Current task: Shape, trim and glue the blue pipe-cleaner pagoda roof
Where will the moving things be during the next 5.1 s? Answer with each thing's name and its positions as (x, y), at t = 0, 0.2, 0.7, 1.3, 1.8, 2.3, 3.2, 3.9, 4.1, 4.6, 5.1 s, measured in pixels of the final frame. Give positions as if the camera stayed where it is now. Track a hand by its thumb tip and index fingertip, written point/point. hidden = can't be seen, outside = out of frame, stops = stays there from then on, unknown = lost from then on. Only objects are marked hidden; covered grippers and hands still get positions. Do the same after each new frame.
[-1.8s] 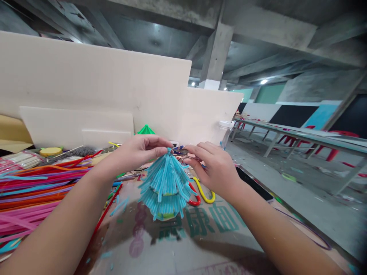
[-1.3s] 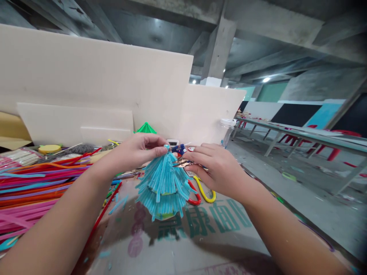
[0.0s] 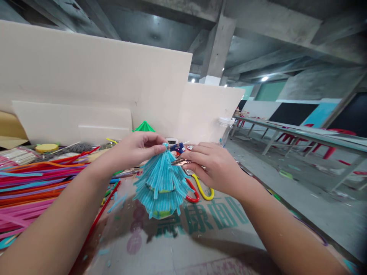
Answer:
blue pipe-cleaner pagoda: (162, 183) (162, 183) (162, 183) (161, 181) (161, 172) (155, 166) (155, 169) (153, 165) (155, 167) (151, 160) (152, 162)
small pink thread snips: (181, 162) (181, 163) (179, 167) (179, 165) (189, 147) (191, 151) (177, 156) hidden hidden hidden (200, 174)
left hand: (168, 148)/(168, 150) (168, 149)/(169, 150) (168, 149)/(169, 151) (167, 147)/(167, 148) (159, 138)/(162, 141) (155, 135)/(155, 138) (157, 136)/(153, 138) (135, 169)/(135, 156) (142, 195)/(143, 174) (145, 183)/(143, 175) (139, 185)/(139, 180)
right hand: (184, 166)/(180, 160) (184, 168)/(179, 160) (182, 170)/(180, 166) (181, 168)/(178, 163) (190, 151)/(187, 145) (191, 154)/(187, 151) (179, 159)/(175, 159) (178, 153)/(176, 157) (171, 174)/(168, 164) (158, 176)/(156, 170) (156, 180)/(159, 172)

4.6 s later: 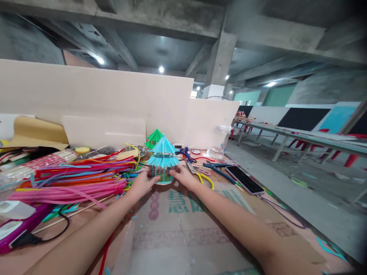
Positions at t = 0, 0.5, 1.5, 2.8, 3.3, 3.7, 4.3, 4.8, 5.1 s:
blue pipe-cleaner pagoda: (163, 159) (164, 161) (161, 164) (173, 160) (177, 160) stops
small pink thread snips: hidden (201, 170) (201, 170) (198, 167) (204, 145) (191, 154) (186, 161) stops
left hand: (160, 175)/(158, 171) (155, 177)/(154, 174) (166, 143)/(163, 140) (178, 140)/(177, 143) (182, 142)/(179, 145) (180, 147)/(182, 147) stops

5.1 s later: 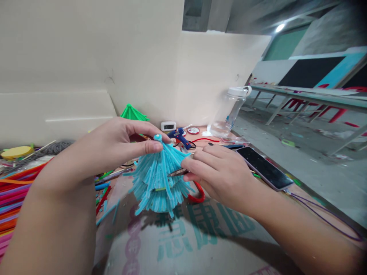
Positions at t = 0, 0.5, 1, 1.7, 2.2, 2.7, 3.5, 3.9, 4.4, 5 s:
left hand: (165, 147)/(167, 143) (164, 147)/(167, 143) (164, 147)/(167, 143) (165, 147)/(166, 143) (165, 147)/(168, 143) (165, 147)/(167, 144) (163, 146)/(166, 141) (162, 144)/(167, 140) (153, 135)/(159, 137) (155, 140)/(160, 138)
right hand: (183, 178)/(183, 168) (187, 181)/(186, 170) (186, 182)/(186, 172) (190, 180)/(187, 170) (186, 183)/(185, 173) (188, 183)/(186, 172) (190, 179)/(187, 170) (187, 180)/(187, 171) (189, 177)/(186, 167) (191, 177)/(186, 165)

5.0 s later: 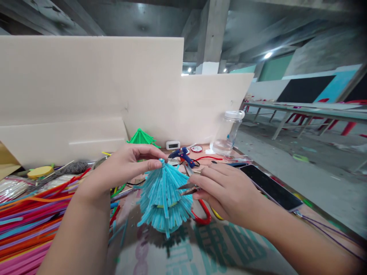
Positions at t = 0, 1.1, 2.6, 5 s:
blue pipe-cleaner pagoda: (165, 198) (163, 202) (146, 196) (163, 209)
small pink thread snips: (189, 189) hidden (213, 182) (213, 182)
dark blue hot glue gun: (181, 154) (183, 154) (222, 117) (216, 125)
left hand: (163, 163)/(167, 160) (171, 165)/(172, 163) (157, 169)/(164, 165) (169, 162)/(166, 162)
right hand: (194, 196)/(190, 184) (182, 161)/(184, 157) (198, 129)/(195, 131) (208, 137)/(202, 135)

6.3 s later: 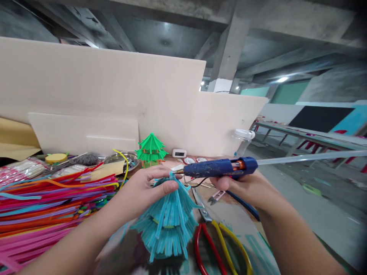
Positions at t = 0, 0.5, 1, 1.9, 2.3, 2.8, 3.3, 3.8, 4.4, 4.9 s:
blue pipe-cleaner pagoda: (169, 218) (168, 217) (168, 219) (173, 220) (171, 224) (172, 224) (172, 225) (171, 230) (172, 233) (171, 233)
dark blue hot glue gun: (221, 169) (221, 168) (222, 169) (221, 168) (224, 169) (221, 170) (221, 170) (226, 171) stops
left hand: (180, 183)/(184, 181) (179, 184)/(181, 184) (181, 184)/(183, 184) (178, 183)/(174, 182) (174, 182)/(176, 183) (178, 187)/(172, 183) (179, 188)/(172, 185) (181, 191)/(173, 185) (182, 193)/(173, 187) (182, 194)/(173, 186)
right hand: (213, 183)/(218, 187) (212, 184)/(211, 180) (213, 183)/(209, 179) (213, 183)/(214, 183) (222, 185)/(217, 185) (215, 184)/(210, 181) (215, 184)/(216, 187) (222, 186)/(215, 181) (218, 191)/(216, 188) (221, 191)/(209, 176)

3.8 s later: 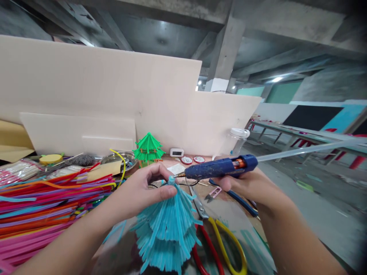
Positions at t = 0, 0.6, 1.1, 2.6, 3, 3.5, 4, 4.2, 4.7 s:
blue pipe-cleaner pagoda: (167, 227) (169, 229) (168, 230) (168, 231) (168, 230) (168, 231) (170, 229) (169, 224) (164, 206)
dark blue hot glue gun: (221, 168) (220, 168) (222, 170) (221, 169) (222, 169) (215, 151) (192, 166) stops
left hand: (177, 189)/(170, 184) (178, 191)/(170, 185) (178, 192)/(170, 184) (178, 193)/(170, 185) (178, 191)/(170, 184) (177, 192)/(173, 183) (168, 221)/(178, 179) (175, 212)/(179, 177) (165, 196)/(165, 166)
right hand: (217, 183)/(211, 179) (213, 187)/(212, 185) (217, 187)/(205, 173) (218, 188)/(212, 183) (218, 189)/(211, 180) (209, 159)/(207, 165) (191, 170)/(193, 172) (190, 172)/(192, 170) (200, 174)/(204, 177)

